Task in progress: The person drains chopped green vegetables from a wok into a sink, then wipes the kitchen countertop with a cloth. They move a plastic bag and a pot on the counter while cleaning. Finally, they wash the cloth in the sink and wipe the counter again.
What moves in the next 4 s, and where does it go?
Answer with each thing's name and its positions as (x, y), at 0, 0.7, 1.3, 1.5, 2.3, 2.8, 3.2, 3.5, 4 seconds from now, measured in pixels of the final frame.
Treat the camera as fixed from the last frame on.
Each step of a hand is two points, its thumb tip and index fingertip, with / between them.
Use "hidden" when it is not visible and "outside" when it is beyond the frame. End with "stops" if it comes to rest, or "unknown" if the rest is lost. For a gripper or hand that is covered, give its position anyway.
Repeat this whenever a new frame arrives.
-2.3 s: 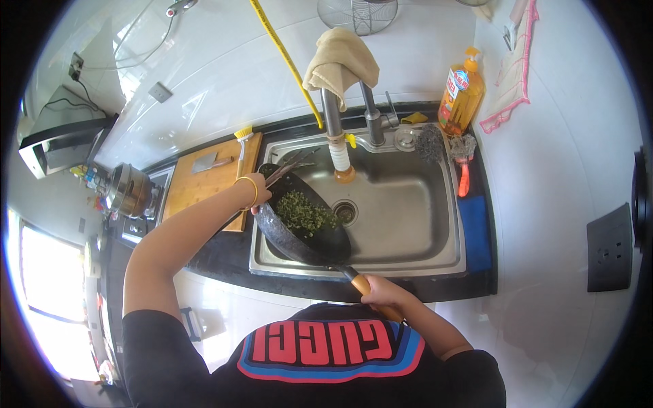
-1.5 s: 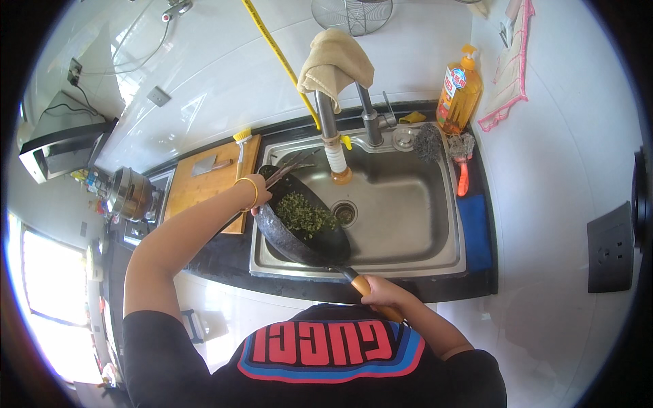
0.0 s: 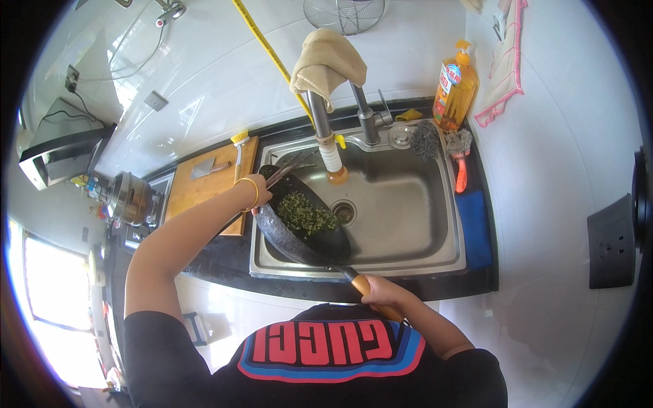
black wok with wooden handle: (304, 218) (306, 219) (306, 219) (306, 219) (291, 226) (264, 251) (255, 267) (254, 270) (250, 271)
metal spatula with black handle: (278, 175) (280, 175) (280, 175) (280, 175) (232, 250) (218, 280) (222, 291) (227, 291) (226, 295)
brown wooden chopsticks: (281, 170) (284, 170) (283, 170) (283, 170) (236, 216) (213, 251) (216, 265) (220, 265) (219, 271)
left hand: (268, 195)/(257, 198) (271, 195)/(259, 197) (270, 194)/(259, 199) (271, 194)/(259, 199) (237, 247)/(229, 244) (224, 278)/(218, 278) (227, 291)/(222, 290) stops
right hand: (364, 301)/(357, 285) (365, 300)/(358, 284) (366, 300)/(358, 284) (366, 300)/(358, 284) (383, 295)/(381, 280) (375, 304)/(371, 283) (358, 320)/(355, 303) (348, 331)/(348, 312) (349, 334)/(351, 326)

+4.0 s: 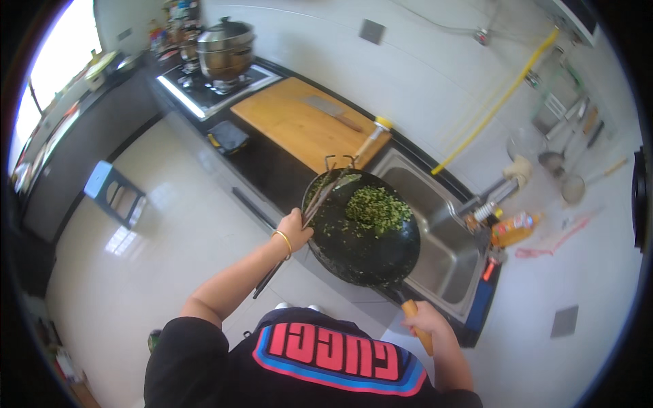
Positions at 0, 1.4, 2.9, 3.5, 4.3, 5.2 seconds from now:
black wok with wooden handle: (361, 227) (117, 187) (143, 74) (165, 66) (174, 68) (172, 62)
metal spatula with black handle: (300, 225) (104, 232) (123, 89) (148, 72) (164, 66) (162, 59)
brown wooden chopsticks: (318, 201) (107, 208) (132, 81) (159, 67) (170, 65) (171, 71)
left hand: (310, 229)/(299, 222) (108, 226)/(106, 231) (126, 89)/(125, 90) (149, 75)/(146, 76) (160, 69)/(158, 70) (155, 69)/(156, 63)
right hand: (401, 324)/(408, 319) (161, 204)/(164, 200) (156, 90)/(159, 88) (166, 87)/(169, 86) (160, 89)/(162, 91) (156, 82)/(157, 85)

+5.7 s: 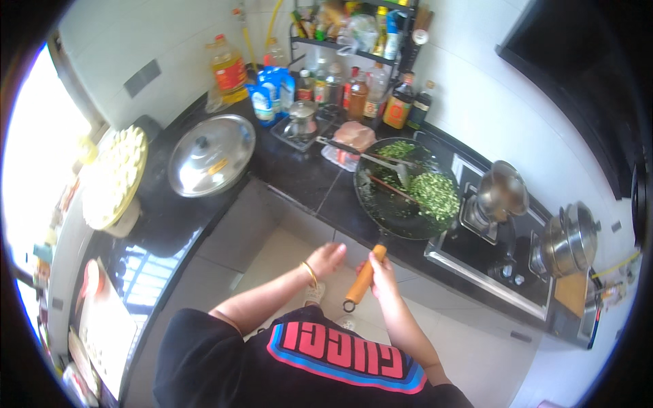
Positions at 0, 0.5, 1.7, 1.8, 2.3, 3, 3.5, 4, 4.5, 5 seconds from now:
brown wooden chopsticks: (392, 190) (392, 190) (392, 190) (392, 190) (396, 186) (399, 163) (408, 153) (379, 183) (374, 178) (366, 168)
left hand: (341, 244)/(339, 250) (206, 151)/(196, 139) (228, 142)/(227, 124) (246, 146)/(247, 129) (385, 184)/(385, 181) (385, 159)/(388, 158) (387, 145)/(392, 143) (360, 172)/(376, 170) (359, 165)/(366, 160) (373, 252)/(377, 234)
right hand: (370, 252)/(369, 255) (376, 260)/(388, 255) (359, 260)/(377, 248) (359, 257)/(378, 247) (350, 263)/(367, 257) (354, 264)/(375, 269) (354, 261)/(367, 269) (350, 254)/(366, 261) (355, 259)/(376, 258) (351, 294)/(371, 283)

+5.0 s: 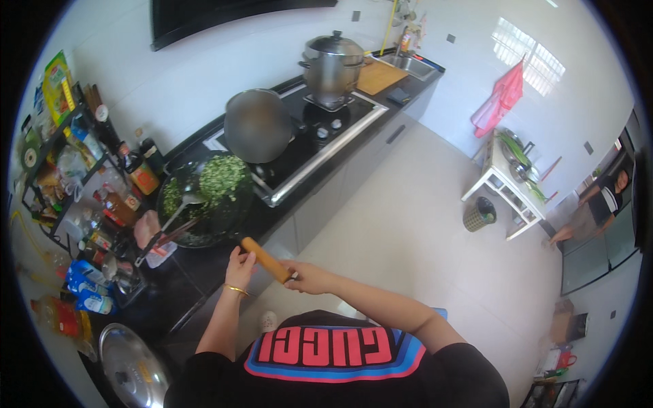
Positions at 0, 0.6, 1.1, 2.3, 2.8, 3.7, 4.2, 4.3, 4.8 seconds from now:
gray and yellow cloth: (399, 96) (399, 96) (399, 96) (385, 124) (422, 219) (413, 282) (404, 294) (399, 299) (369, 350)
left hand: (252, 253)/(239, 244) (330, 208)/(314, 180) (391, 150)/(381, 135) (402, 163)/(387, 166) (413, 215)/(399, 238) (418, 302)/(412, 309) (409, 318)/(404, 327) (405, 324)/(399, 333) (377, 368)/(371, 373)
right hand: (286, 284)/(280, 263) (378, 240)/(373, 234) (415, 175)/(417, 170) (389, 135)/(380, 131) (413, 216)/(407, 231) (383, 285)/(381, 291) (369, 293)/(363, 296) (365, 293)/(358, 297) (332, 335)/(323, 337)

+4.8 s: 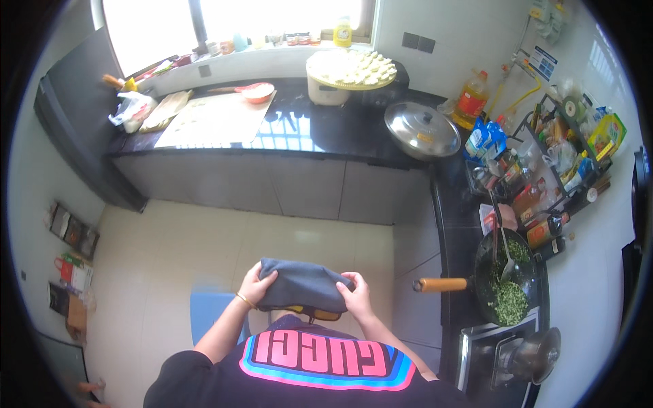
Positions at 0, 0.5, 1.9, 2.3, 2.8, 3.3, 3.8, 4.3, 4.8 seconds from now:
gray and yellow cloth: (302, 287) (303, 140) (349, 104) (314, 95) (288, 82) (280, 81) (264, 98) (272, 110) (280, 125)
left hand: (276, 272)/(276, 264) (296, 163)/(296, 157) (359, 129)/(361, 124) (318, 140)/(319, 129) (295, 119)/(290, 110) (294, 114)/(284, 108) (288, 144)/(277, 134) (285, 162)/(285, 146) (295, 169)/(297, 151)
right hand: (338, 282)/(343, 275) (347, 174)/(355, 168) (359, 126)/(369, 122) (323, 138)/(332, 134) (297, 113)/(305, 102) (284, 105)/(282, 99) (277, 130)/(272, 121) (288, 147)/(289, 138) (299, 156)/(304, 144)

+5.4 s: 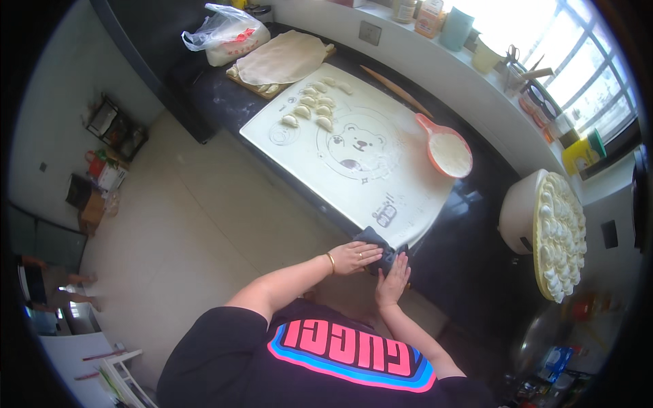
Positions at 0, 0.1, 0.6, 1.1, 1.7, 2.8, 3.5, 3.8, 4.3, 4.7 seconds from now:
gray and yellow cloth: (381, 253) (370, 246) (293, 185) (247, 148) (229, 106) (196, 84) (186, 81) (209, 92) (250, 113) (219, 101)
left hand: (362, 269)/(380, 254) (352, 261)/(369, 246) (281, 198)/(291, 184) (238, 160)/(244, 145) (223, 107)/(232, 98) (185, 78)/(182, 63) (182, 89)/(188, 76) (204, 103)/(215, 88) (243, 122)/(258, 106) (208, 109)/(220, 94)
right hand: (379, 269)/(398, 255) (369, 262)/(385, 247) (295, 206)/(303, 186) (243, 160)/(256, 143) (227, 105)/(243, 95) (197, 85)/(206, 72) (183, 83)/(190, 73) (206, 93)/(217, 81) (249, 117)/(266, 107) (217, 105)/(231, 94)

